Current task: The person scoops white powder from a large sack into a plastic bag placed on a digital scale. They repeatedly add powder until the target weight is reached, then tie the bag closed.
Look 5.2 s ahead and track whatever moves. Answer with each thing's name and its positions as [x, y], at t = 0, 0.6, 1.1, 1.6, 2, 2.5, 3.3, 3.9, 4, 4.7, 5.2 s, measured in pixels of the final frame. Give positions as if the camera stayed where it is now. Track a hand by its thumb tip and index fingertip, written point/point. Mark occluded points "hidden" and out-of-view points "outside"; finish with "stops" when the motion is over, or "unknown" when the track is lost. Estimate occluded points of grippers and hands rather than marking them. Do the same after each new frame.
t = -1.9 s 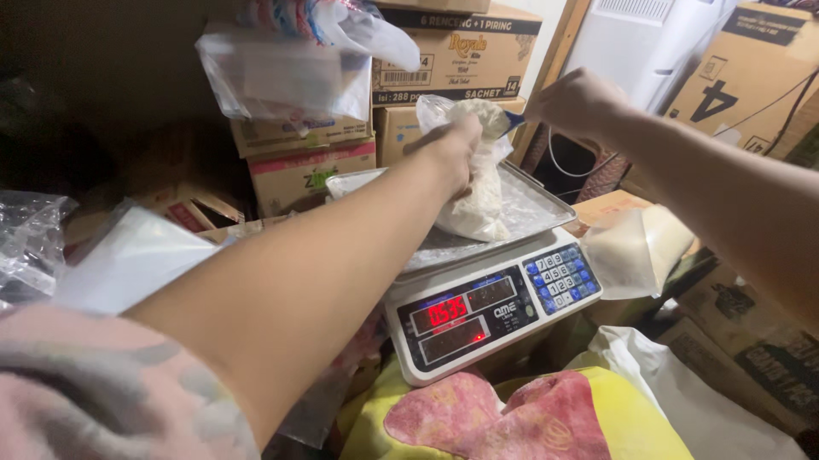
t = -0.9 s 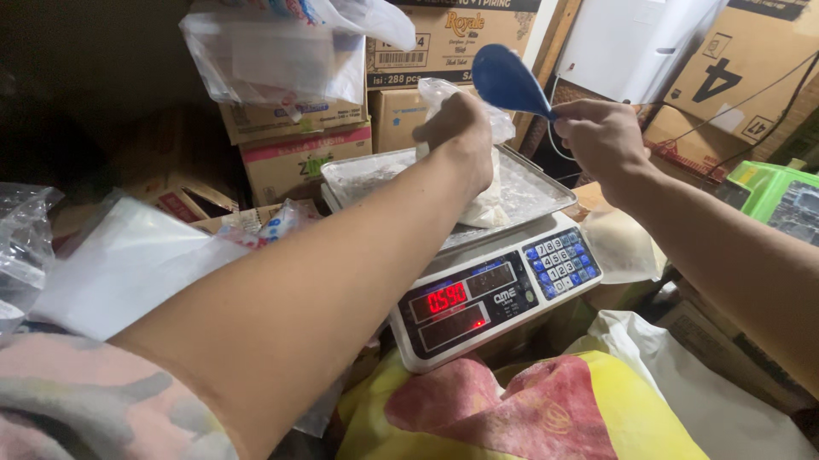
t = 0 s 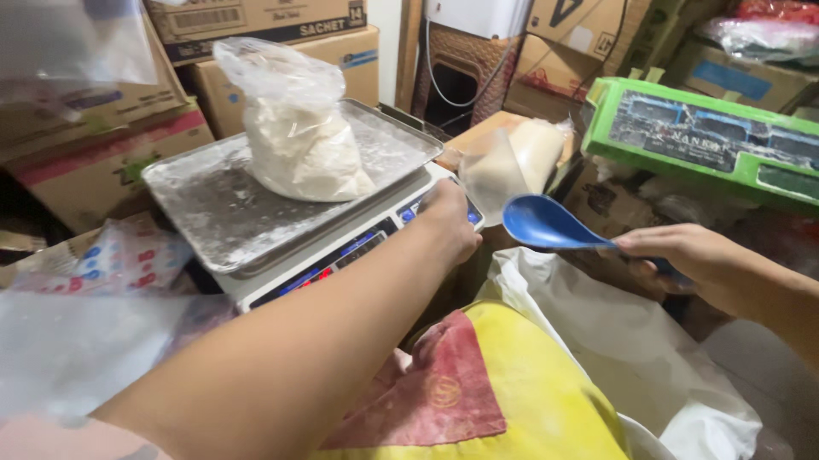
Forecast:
blue plastic scoop: [563, 231] [561, 351] hidden hidden hidden hidden [589, 351] [615, 312] [620, 299] [527, 93] [351, 25]
left hand: [467, 186]/[473, 198] [550, 257]/[542, 255] [581, 327]/[564, 325] [572, 323]/[558, 327] [569, 322]/[557, 325] [567, 320]/[555, 319] [592, 294]/[587, 280] [571, 292]/[569, 276] [566, 290]/[559, 266] [387, 84]/[346, 50] [226, 33]/[205, 44]
right hand: [629, 245]/[616, 254] [589, 355]/[592, 365] [558, 377]/[567, 383] [546, 381]/[553, 386] [539, 384]/[542, 388] [545, 394]/[539, 397] [616, 349]/[616, 352] [675, 305]/[673, 309] [684, 291]/[682, 299] [591, 73]/[598, 98] [405, 2]/[419, 19]

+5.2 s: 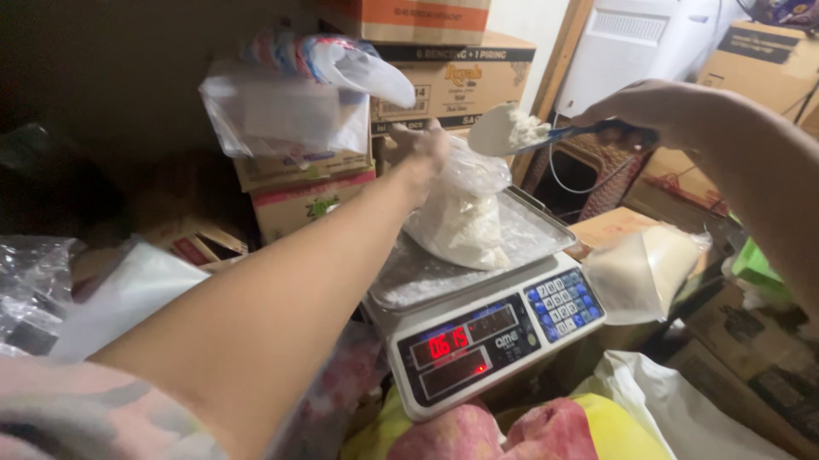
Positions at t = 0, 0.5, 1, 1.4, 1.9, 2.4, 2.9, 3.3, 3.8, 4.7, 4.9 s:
blue plastic scoop: [527, 133] [488, 164] [488, 153] [530, 160] [596, 261] [713, 386] outside outside outside hidden hidden
left hand: [434, 129]/[410, 132] [447, 132]/[417, 104] [436, 137]/[400, 130] [485, 139]/[450, 89] [564, 217]/[567, 159] [637, 311]/[671, 265] [660, 376]/[696, 317] [698, 406]/[700, 344] outside outside outside
right hand: [581, 123]/[589, 137] [518, 169]/[508, 172] [529, 179]/[525, 167] [565, 207]/[557, 201] [645, 307]/[633, 304] [773, 437]/[767, 432] outside outside outside outside outside

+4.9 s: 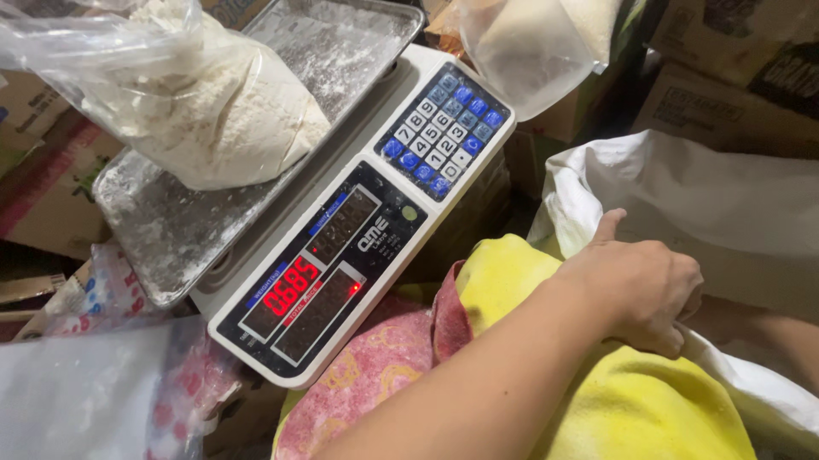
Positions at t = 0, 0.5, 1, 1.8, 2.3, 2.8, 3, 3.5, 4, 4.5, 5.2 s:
blue plastic scoop: hidden hidden [671, 291] [778, 161] outside outside outside [60, 12] outside [447, 14] [749, 287]
left hand: [662, 350]/[674, 320] [690, 351]/[669, 320] [696, 258]/[681, 233] [545, 82]/[549, 99] [321, 0]/[376, 20] outside/[48, 66] [37, 77]/[133, 53] [22, 120]/[128, 122] [39, 135]/[139, 140] [256, 86]/[324, 106] [668, 167]/[664, 188]
right hand: [644, 317]/[647, 321] [608, 314]/[604, 319] [690, 289]/[686, 291] outside outside outside outside [157, 35]/outside [203, 1]/outside [556, 80]/[535, 81] outside

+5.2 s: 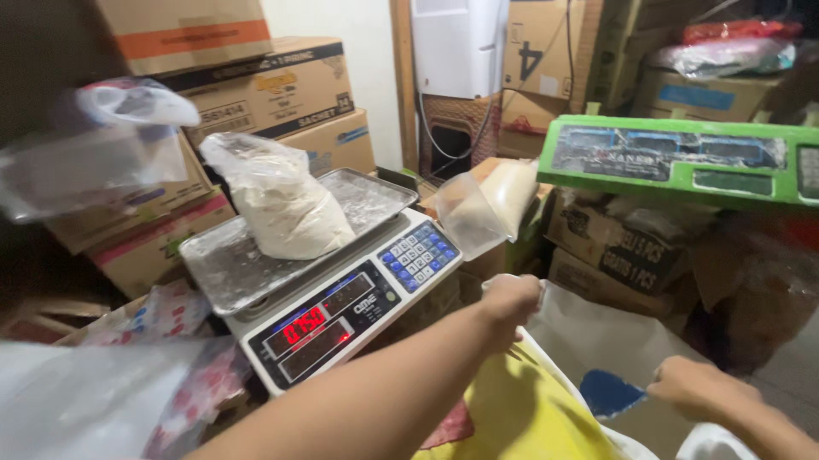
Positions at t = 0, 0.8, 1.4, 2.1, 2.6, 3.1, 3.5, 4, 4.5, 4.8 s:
blue plastic scoop: [613, 394] [638, 388] hidden hidden [620, 418] [624, 384] [637, 324] [536, 213] [321, 113] [296, 134]
left hand: [538, 288]/[539, 301] outside/[622, 455] outside [631, 459]/[630, 452] [519, 291]/[522, 291] [544, 308]/[546, 284] [503, 264]/[498, 264] [387, 175]/[400, 187] [187, 121]/[146, 119] [278, 197]/[189, 146]
right hand: [659, 396]/[668, 396] [661, 415]/[664, 408] [654, 426]/[654, 425] [636, 456]/[629, 453] [662, 411]/[649, 414] [669, 381]/[666, 380] [688, 312]/[686, 316] [576, 180]/[580, 188] [356, 81]/[366, 94] [324, 119]/[320, 122]

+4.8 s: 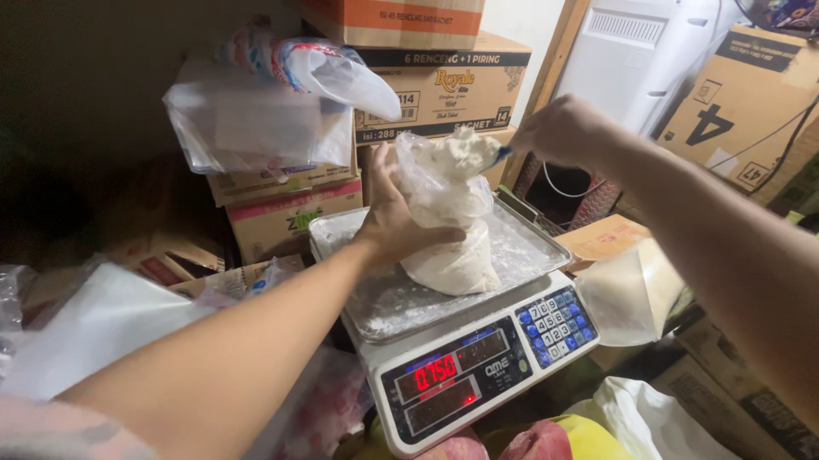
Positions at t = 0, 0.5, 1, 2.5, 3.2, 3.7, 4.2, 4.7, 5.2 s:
blue plastic scoop: [479, 155] [480, 186] [478, 170] [516, 124] [517, 163] [578, 227] [722, 457] outside outside
left hand: [461, 233]/[380, 142] [497, 197]/[394, 120] [490, 223]/[413, 116] [494, 138]/[491, 65] [509, 173]/[494, 122] [571, 303]/[597, 266] [672, 442]/[670, 406] [667, 459]/[663, 423] [660, 459]/[655, 427]
right hand: [518, 151]/[510, 150] [506, 181]/[493, 192] [519, 171]/[506, 177] [563, 159]/[548, 153] [565, 183]/[555, 193] [647, 275]/[631, 276] outside outside outside

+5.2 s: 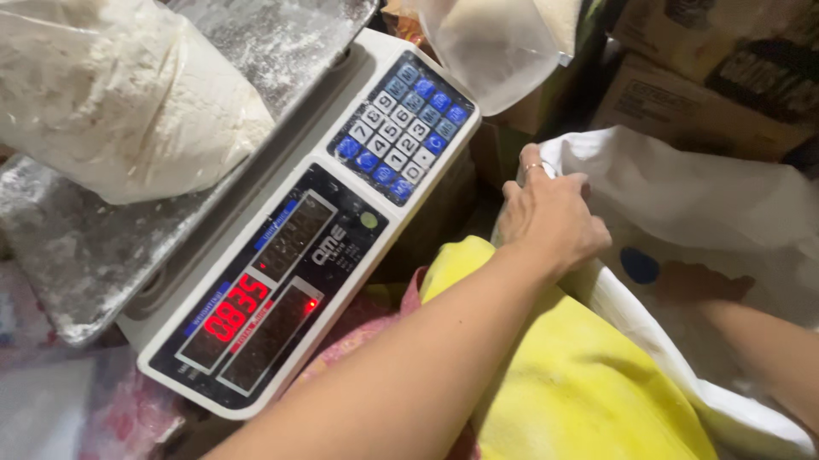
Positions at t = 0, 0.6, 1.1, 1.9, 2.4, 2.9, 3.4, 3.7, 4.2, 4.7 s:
blue plastic scoop: [639, 266] hidden hidden [672, 268] [758, 212] [774, 145] outside outside outside outside
clear plastic bag of white powder: [128, 96] [128, 96] [128, 96] [128, 96] [128, 96] [128, 96] [128, 96] [128, 96] [123, 74] [173, 55]
left hand: [593, 231]/[585, 189] [572, 241]/[557, 227] [568, 220]/[557, 182] [628, 198]/[612, 133] [608, 149]/[608, 137] [502, 153]/[559, 139] [374, 70]/[459, 42] outside/[53, 14] outside outside
right hand: [650, 294]/[663, 294] [606, 293]/[616, 292] [606, 293]/[610, 295] [706, 271]/[695, 276] outside outside outside outside outside outside

